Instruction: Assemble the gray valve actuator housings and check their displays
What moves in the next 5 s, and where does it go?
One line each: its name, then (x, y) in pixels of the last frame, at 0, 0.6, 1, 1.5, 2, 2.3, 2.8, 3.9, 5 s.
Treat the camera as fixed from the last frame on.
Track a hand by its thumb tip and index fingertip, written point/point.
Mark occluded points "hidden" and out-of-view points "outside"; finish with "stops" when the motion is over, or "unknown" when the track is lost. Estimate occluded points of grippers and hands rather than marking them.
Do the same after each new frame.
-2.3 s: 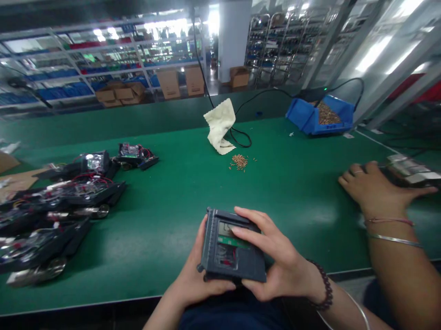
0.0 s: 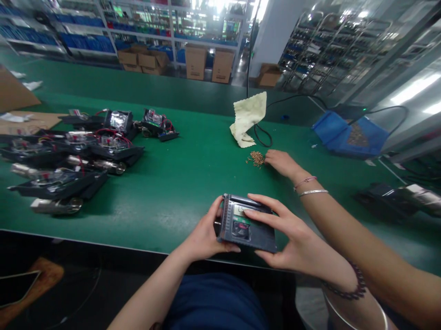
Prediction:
gray valve actuator with display: (247, 225) (246, 238) (252, 235) (248, 232) (249, 238) (248, 237) (246, 224) (249, 206) (252, 204)
left hand: (243, 251)/(223, 195) (233, 235)/(218, 204) (240, 230)/(224, 195) (236, 225)/(219, 201) (233, 234)/(219, 204) (235, 234)/(219, 203) (234, 219)/(220, 194) (234, 228)/(220, 189) (242, 232)/(220, 195)
right hand: (259, 243)/(244, 213) (261, 253)/(254, 202) (264, 250)/(248, 208) (258, 237)/(254, 195) (266, 241)/(251, 205) (264, 244)/(246, 209) (261, 226)/(247, 208) (265, 222)/(254, 178) (285, 195)/(259, 173)

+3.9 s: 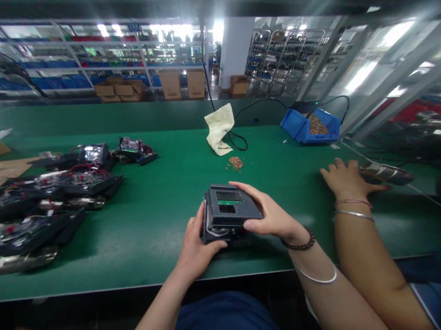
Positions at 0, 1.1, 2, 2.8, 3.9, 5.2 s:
gray valve actuator with display: (229, 214) (231, 212) (230, 217) (235, 223) (229, 226) (230, 232)
left hand: (221, 239)/(203, 202) (226, 242)/(204, 208) (221, 233)/(201, 201) (227, 230)/(219, 196) (218, 244)/(209, 206) (216, 249)/(209, 213)
right hand: (239, 228)/(228, 185) (252, 197)/(232, 180) (235, 241)/(233, 192) (244, 256)/(240, 199) (235, 244)/(235, 201) (240, 246)/(233, 206)

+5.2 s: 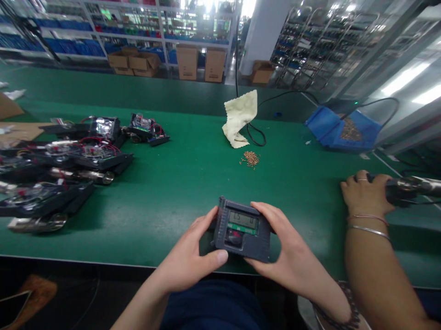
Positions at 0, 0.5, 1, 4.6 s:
gray valve actuator with display: (242, 231) (241, 252) (242, 260) (433, 182)
gray valve actuator with display: (45, 203) (45, 203) (45, 203) (130, 243)
left hand: (225, 246)/(219, 207) (225, 275)/(218, 229) (236, 283)/(214, 237) (109, 298)/(80, 237)
right hand: (250, 247)/(250, 206) (250, 265)/(253, 224) (252, 282)/(252, 232) (225, 229)/(213, 216)

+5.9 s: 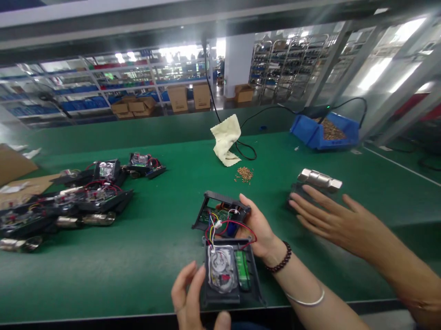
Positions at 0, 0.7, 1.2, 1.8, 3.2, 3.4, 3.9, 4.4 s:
gray valve actuator with display: (227, 252) (234, 254) (235, 257) (236, 256) (235, 254) (237, 255) (234, 250) (237, 248)
left hand: (212, 294)/(199, 264) (221, 221)/(221, 209) (219, 229)/(224, 230) (223, 218)/(232, 217) (232, 231)/(240, 223) (235, 232)/(242, 235) (226, 229)/(232, 251) (229, 235)/(223, 257)
right hand: (262, 193)/(249, 199) (233, 200)/(223, 210) (238, 186)/(233, 192) (235, 201)/(231, 209) unknown

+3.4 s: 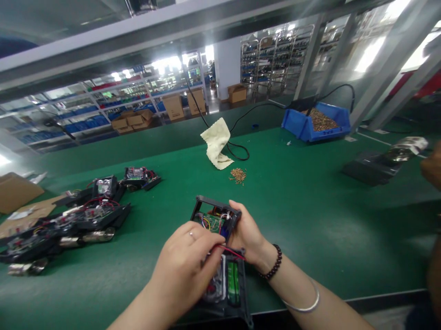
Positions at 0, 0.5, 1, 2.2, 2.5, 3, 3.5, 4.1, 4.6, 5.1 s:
gray valve actuator with display: (224, 261) (220, 257) (224, 254) (222, 251) (226, 253) (231, 263) (225, 259) (224, 273) stops
left hand: (216, 239)/(223, 241) (208, 236)/(211, 259) (211, 242)/(207, 265) (220, 259)/(208, 235) (223, 270)/(208, 245) (220, 267)/(209, 245) (221, 269)/(230, 243) (222, 298)/(199, 251) (221, 291)/(206, 253) (223, 296)/(206, 255)
right hand: (225, 203)/(207, 207) (225, 203)/(212, 208) (226, 202)/(212, 206) (228, 202)/(214, 210) (240, 215)/(224, 216) (252, 242)/(232, 228) (228, 278)/(222, 243) (229, 306)/(216, 258) (234, 303)/(213, 258) (239, 303)/(214, 259)

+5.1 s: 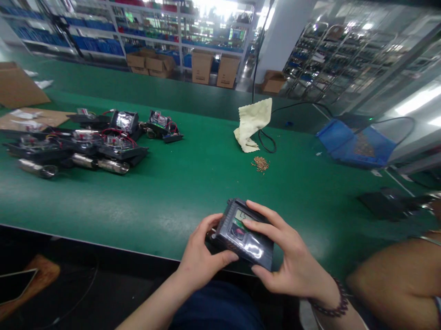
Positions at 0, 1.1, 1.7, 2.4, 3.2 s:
gray valve actuator with display: (245, 235) (240, 277) (240, 291) (247, 246) (243, 248)
left hand: (233, 253)/(222, 218) (220, 285)/(212, 229) (228, 324)/(223, 267) (229, 246)/(237, 231) (227, 249)/(234, 233)
right hand: (252, 262)/(243, 223) (257, 289)/(263, 234) (251, 327)/(239, 272) (260, 269)/(248, 231) (245, 233)/(242, 233)

